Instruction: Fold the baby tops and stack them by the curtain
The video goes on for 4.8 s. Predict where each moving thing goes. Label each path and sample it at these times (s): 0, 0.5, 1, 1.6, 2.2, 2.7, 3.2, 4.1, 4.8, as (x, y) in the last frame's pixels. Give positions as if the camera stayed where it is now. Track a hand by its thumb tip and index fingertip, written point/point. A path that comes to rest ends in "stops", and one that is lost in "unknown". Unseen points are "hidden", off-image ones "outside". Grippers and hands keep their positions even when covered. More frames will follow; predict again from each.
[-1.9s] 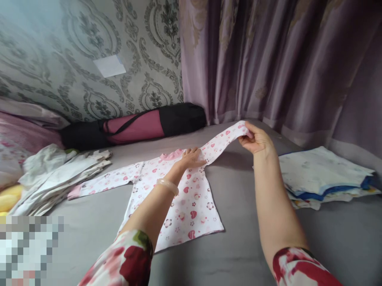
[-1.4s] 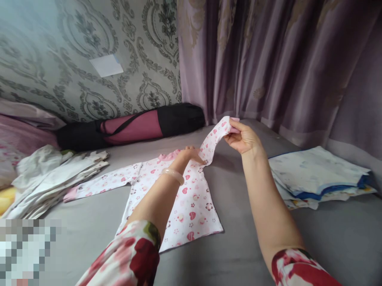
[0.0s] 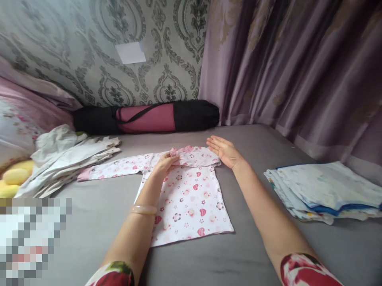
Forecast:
white baby top with pink hearts: (185, 191) (185, 190) (184, 190) (183, 191) (178, 190) (173, 191) stops
left hand: (182, 155)/(179, 154) (166, 147)/(162, 146) (161, 155)/(156, 150) (158, 155)/(160, 151) (163, 152)/(165, 147) (174, 159)/(173, 151) (174, 158)/(169, 151) (169, 155)/(163, 150) (162, 152)/(159, 147)
right hand: (212, 139)/(213, 137) (217, 143)/(217, 141) (204, 157)/(204, 149) (204, 159)/(204, 151) (204, 159)/(205, 152) (177, 163)/(176, 153) (189, 158)/(195, 148) (195, 153)/(201, 145) (191, 151)/(198, 144)

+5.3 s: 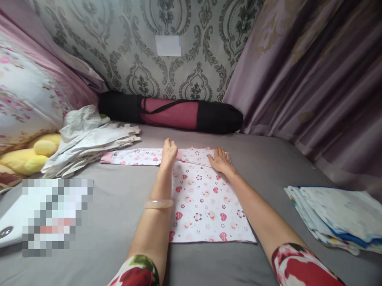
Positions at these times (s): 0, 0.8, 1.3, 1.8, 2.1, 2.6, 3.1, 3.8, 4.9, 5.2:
left hand: (172, 142)/(170, 138) (166, 132)/(171, 134) (143, 106)/(158, 108) (126, 149)/(127, 151) (122, 158)/(115, 156) (119, 153)/(111, 151) (127, 125)/(122, 126) (217, 143)/(203, 131) (177, 155)/(176, 146) (181, 154)/(176, 147)
right hand: (210, 155)/(216, 149) (176, 159)/(178, 151) stops

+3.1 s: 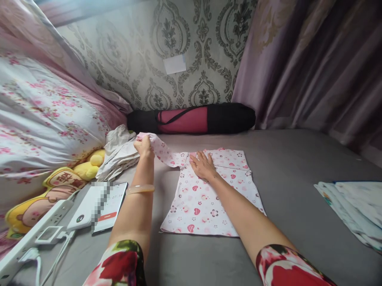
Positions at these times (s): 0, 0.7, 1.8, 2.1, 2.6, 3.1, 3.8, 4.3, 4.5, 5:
left hand: (148, 137)/(145, 139) (226, 143)/(212, 134) (192, 159)/(190, 151) (195, 158)/(190, 151) (209, 161)/(210, 153) (204, 160)/(196, 153) (198, 158)/(192, 153) (199, 159)/(192, 154) (198, 160)/(192, 154) (197, 162)/(192, 154)
right hand: (191, 163)/(190, 157) (236, 146)/(220, 148) (237, 158)/(237, 152) (240, 158)/(240, 151) (214, 160)/(212, 152) (216, 162)/(223, 154) (229, 159)/(232, 153) (231, 159)/(237, 154) stops

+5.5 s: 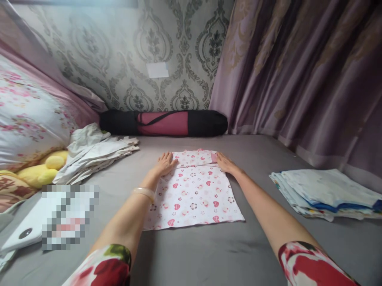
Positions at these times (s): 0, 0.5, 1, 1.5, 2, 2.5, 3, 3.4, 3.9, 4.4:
left hand: (176, 159)/(172, 153) (192, 158)/(191, 151) (190, 158)/(190, 152) (188, 157)/(185, 151) (188, 156)/(186, 150) (191, 162)/(186, 155) (186, 167)/(184, 160) (177, 178)/(176, 168) (196, 224)/(200, 203) (171, 227)/(179, 218)
right hand: (217, 156)/(216, 152) (197, 155)/(196, 149) (198, 156)/(196, 150) (200, 154)/(201, 149) (200, 155)/(201, 149) (196, 163)/(195, 157) (200, 169)/(197, 161) (206, 183)/(202, 174) (210, 218)/(201, 200) (231, 229)/(219, 215)

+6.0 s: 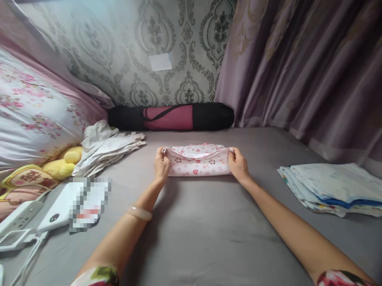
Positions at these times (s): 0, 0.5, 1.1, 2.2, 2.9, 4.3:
left hand: (165, 153)/(168, 151) (168, 144)/(168, 143) (172, 148)/(172, 153) (173, 159)/(170, 152) (195, 156)/(193, 149) (190, 153)/(182, 147)
right hand: (230, 152)/(227, 150) (224, 143)/(225, 144) (223, 147)/(224, 151) (224, 148)/(226, 150) (197, 157)/(195, 149) (205, 154)/(207, 147)

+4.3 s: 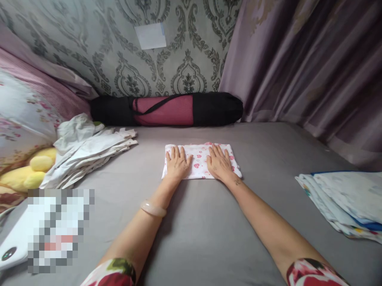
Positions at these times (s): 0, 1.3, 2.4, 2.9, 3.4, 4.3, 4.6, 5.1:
left hand: (191, 156)/(181, 147) (182, 154)/(172, 148) (183, 161)/(179, 152) (184, 163)/(180, 154) (182, 163)/(181, 155) (164, 156)/(167, 148) (157, 156)/(160, 147) (153, 152)/(157, 148)
right hand: (209, 157)/(210, 147) (220, 154)/(223, 147) (214, 157)/(217, 147) (205, 158)/(208, 149) (193, 157)/(196, 148) (174, 156)/(178, 147) (174, 158)/(177, 148) (163, 156)/(165, 147)

